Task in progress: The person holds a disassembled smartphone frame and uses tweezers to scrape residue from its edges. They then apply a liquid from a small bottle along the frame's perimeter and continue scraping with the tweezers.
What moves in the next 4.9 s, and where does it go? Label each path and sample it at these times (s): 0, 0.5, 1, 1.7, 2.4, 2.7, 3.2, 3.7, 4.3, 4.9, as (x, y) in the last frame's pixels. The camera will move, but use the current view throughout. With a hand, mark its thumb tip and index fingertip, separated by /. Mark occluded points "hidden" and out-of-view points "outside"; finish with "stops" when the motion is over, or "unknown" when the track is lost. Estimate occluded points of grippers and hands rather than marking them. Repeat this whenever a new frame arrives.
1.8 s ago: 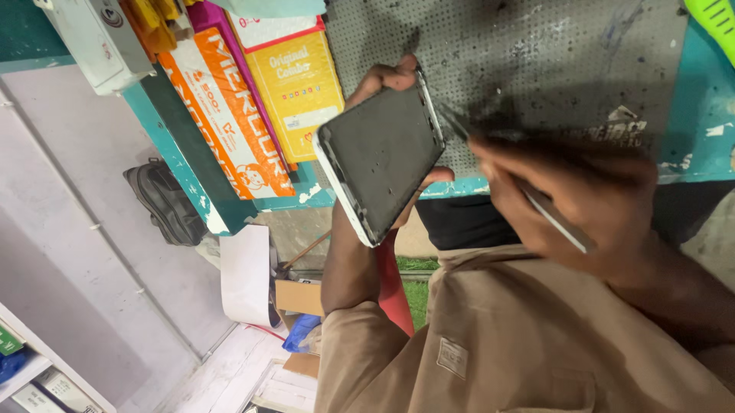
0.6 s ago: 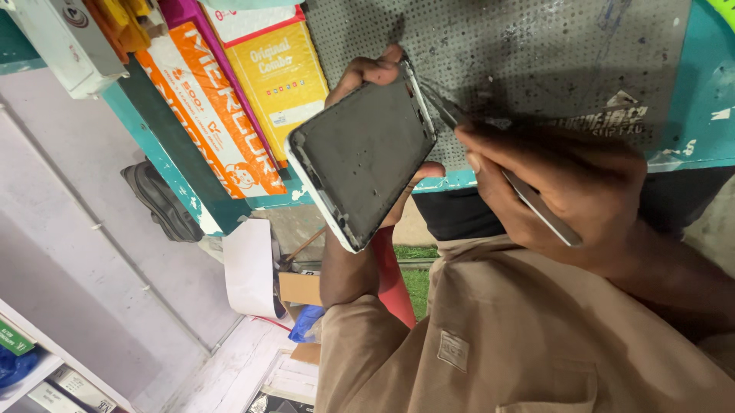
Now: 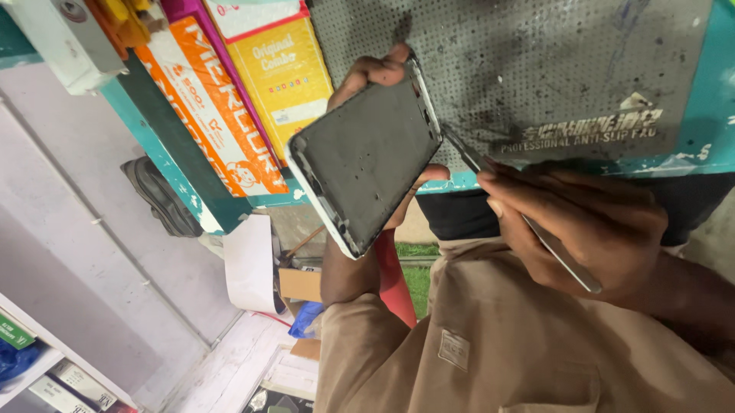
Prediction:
gray smartphone frame: (365, 159) (363, 155) (363, 161) (374, 180) (348, 145) (344, 140) (345, 135) (331, 114) (320, 97) (317, 94)
metal tweezers: (520, 212) (526, 206) (539, 195) (538, 197) (538, 189) (550, 183) (581, 190) (526, 147) (521, 150) (517, 151)
left hand: (459, 177)/(394, 76) (457, 180)/(399, 93) (444, 190)/(368, 98) (441, 192)/(365, 128) (430, 174)/(348, 98) (426, 167)/(344, 94) (425, 160)/(342, 75) (393, 179)/(318, 52) (369, 167)/(348, 59) (369, 156)/(350, 61)
right hand: (487, 190)/(482, 162) (490, 190)/(492, 161) (510, 182)/(506, 161) (509, 189)/(505, 162) (512, 188)/(508, 154) (522, 180)/(516, 143) (538, 172)/(538, 133) (498, 141)/(495, 102) (487, 140)/(482, 104) (477, 145)/(475, 102)

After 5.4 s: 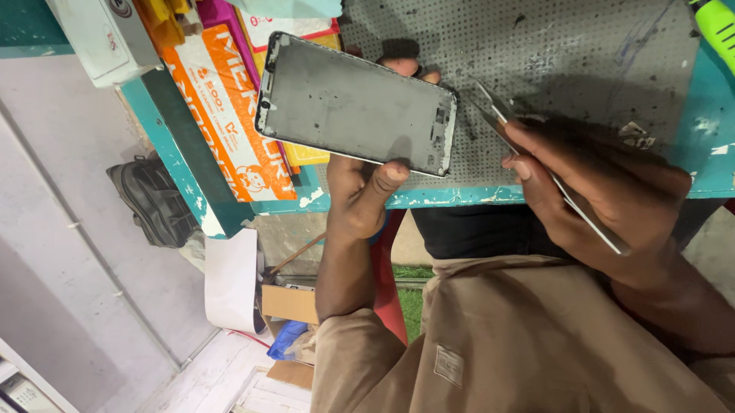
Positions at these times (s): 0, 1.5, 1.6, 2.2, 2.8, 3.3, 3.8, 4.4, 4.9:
gray smartphone frame: (356, 106) (340, 127) (341, 124) (334, 128) (332, 128) (349, 130) (370, 134) (405, 143) (426, 137)
metal tweezers: (549, 170) (692, 146) (693, 142) (638, 81) (566, 61) (566, 61) (655, 87) (534, 195) (531, 199)
left hand: (402, 167)/(389, 85) (387, 202)/(351, 79) (389, 201)/(358, 83) (385, 207)/(350, 80) (377, 207)/(372, 96) (411, 213)/(370, 94) (407, 238)/(316, 74) (442, 238)/(323, 81) (470, 248)/(362, 70)
right hand: (510, 159)/(515, 124) (603, 137)/(609, 76) (606, 128)/(617, 71) (540, 171)/(569, 83) (577, 195)/(598, 137) (554, 128)/(605, 46) (599, 117)/(600, 109) (477, 224)/(473, 210) (480, 224)/(470, 209)

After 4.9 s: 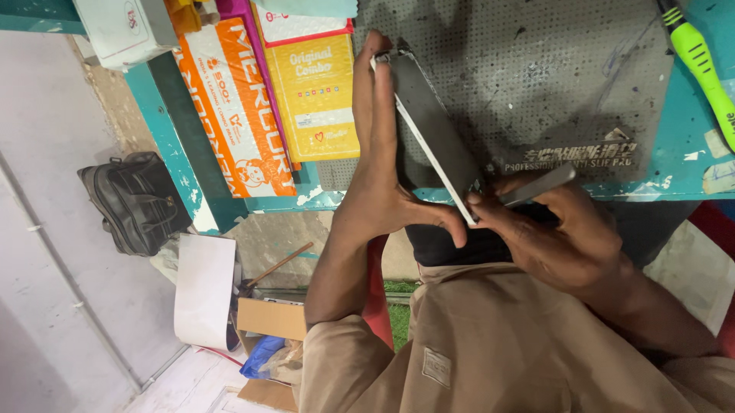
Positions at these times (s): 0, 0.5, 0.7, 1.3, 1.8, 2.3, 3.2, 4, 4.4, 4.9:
gray smartphone frame: (431, 132) (434, 134) (434, 135) (402, 110) (392, 121) (403, 118) (387, 119) (394, 117) stops
metal tweezers: (526, 192) (638, 169) (635, 176) (590, 211) (559, 212) (540, 213) (546, 213) (537, 219) stops
left hand: (467, 241)/(379, 64) (490, 224)/(397, 61) (496, 216)/(395, 58) (479, 181)/(357, 60) (460, 175)/(376, 149) (474, 170)/(387, 131) (455, 172)/(374, 134) (462, 163)/(379, 132) (457, 167)/(378, 132) (465, 167)/(375, 131)
right hand: (478, 216)/(471, 199) (581, 176)/(611, 150) (584, 188)/(628, 161) (551, 208)/(560, 179) (533, 200)/(529, 170) (520, 198)/(519, 172) (513, 210)/(505, 172) (521, 201)/(522, 179) (522, 201)/(520, 181) (519, 201)/(515, 175)

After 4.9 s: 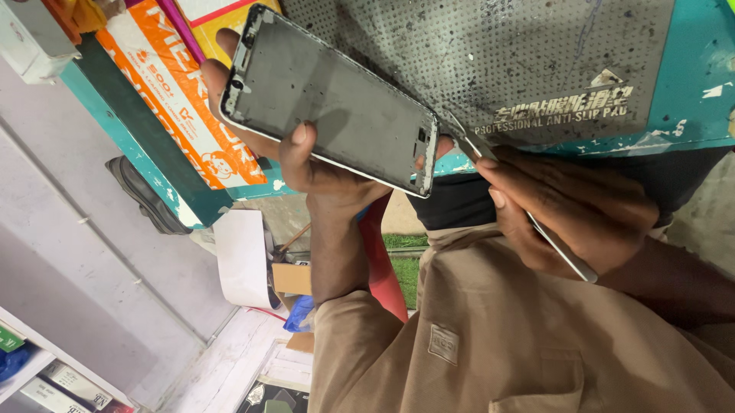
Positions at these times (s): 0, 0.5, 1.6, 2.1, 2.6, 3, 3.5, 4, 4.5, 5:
metal tweezers: (517, 201) (527, 197) (532, 190) (532, 192) (521, 194) (531, 195) (527, 195) stops
right hand: (499, 185)/(487, 159) (503, 183)/(498, 160) (504, 181)/(499, 151) (508, 179)/(503, 154) (503, 179)/(495, 160) (512, 177)/(500, 157) (505, 178)/(499, 157) (502, 188)/(494, 161) (510, 177)/(503, 156) (497, 172)/(491, 145)

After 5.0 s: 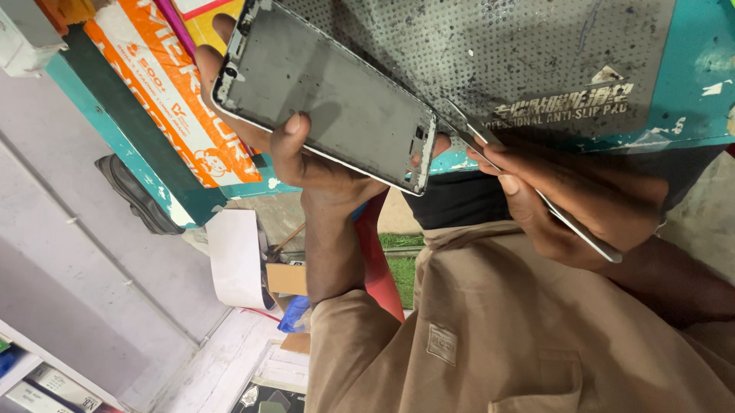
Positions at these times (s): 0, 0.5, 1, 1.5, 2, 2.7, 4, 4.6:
metal tweezers: (532, 186) (540, 181) stops
left hand: (434, 144)/(300, 124) (434, 142)/(308, 128) (432, 144)/(305, 132) stops
right hand: (500, 168)/(496, 141) (509, 167)/(498, 138) (521, 164)/(510, 137) (515, 188)/(500, 155) (508, 174)/(494, 141) (513, 178)/(502, 144) (518, 169)/(507, 144) (506, 188)/(504, 149)

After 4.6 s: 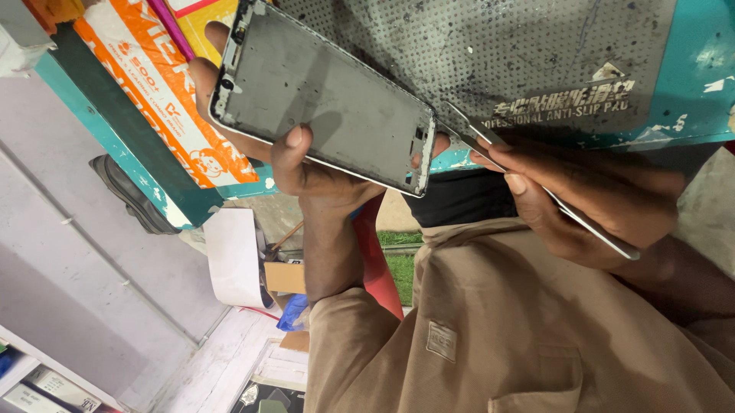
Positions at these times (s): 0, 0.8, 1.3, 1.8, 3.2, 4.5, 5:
gray smartphone frame: (323, 100) (325, 101) (323, 99) (323, 99) (353, 102) (354, 142) (348, 134)
metal tweezers: (539, 184) (530, 184) (538, 183) (546, 184) (566, 184) (527, 219) (501, 218)
left hand: (431, 143)/(301, 135) (431, 140)/(302, 132) (430, 139)/(301, 131) (428, 137)/(301, 140) (453, 136)/(318, 122) (348, 207)/(263, 152) (336, 202)/(353, 136)
right hand: (503, 185)/(501, 146) (510, 180)/(506, 156) (509, 186)/(503, 152) (516, 162)/(509, 140) (513, 157)/(527, 129) (493, 201)/(498, 169) (476, 173)/(479, 151)

